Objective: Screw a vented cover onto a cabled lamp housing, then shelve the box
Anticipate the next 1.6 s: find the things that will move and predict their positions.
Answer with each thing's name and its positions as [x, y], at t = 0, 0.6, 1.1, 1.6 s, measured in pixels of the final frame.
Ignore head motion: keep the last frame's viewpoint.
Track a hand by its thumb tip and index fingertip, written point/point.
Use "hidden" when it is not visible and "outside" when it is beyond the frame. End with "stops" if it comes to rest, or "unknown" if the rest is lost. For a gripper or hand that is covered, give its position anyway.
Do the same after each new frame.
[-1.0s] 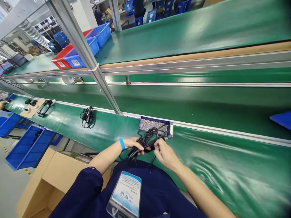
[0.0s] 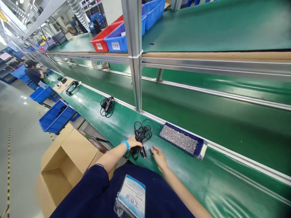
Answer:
black lamp with cable and power adapter: [139, 140] [122, 130] [95, 104] [108, 108]
left hand: [143, 139]/[142, 140] [121, 130]/[123, 128] [96, 108]/[97, 104] [106, 106]/[107, 105]
right hand: [152, 146]/[153, 147] [123, 135]/[126, 132] [106, 111]/[111, 108] [113, 104]/[113, 107]

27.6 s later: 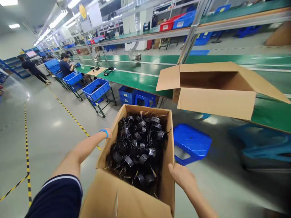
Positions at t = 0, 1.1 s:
cardboard box full of black parts: [135, 159] [138, 152]
left hand: [121, 132]/[119, 128] [120, 189]/[114, 178]
right hand: [169, 164]/[176, 166] [152, 184]/[158, 177]

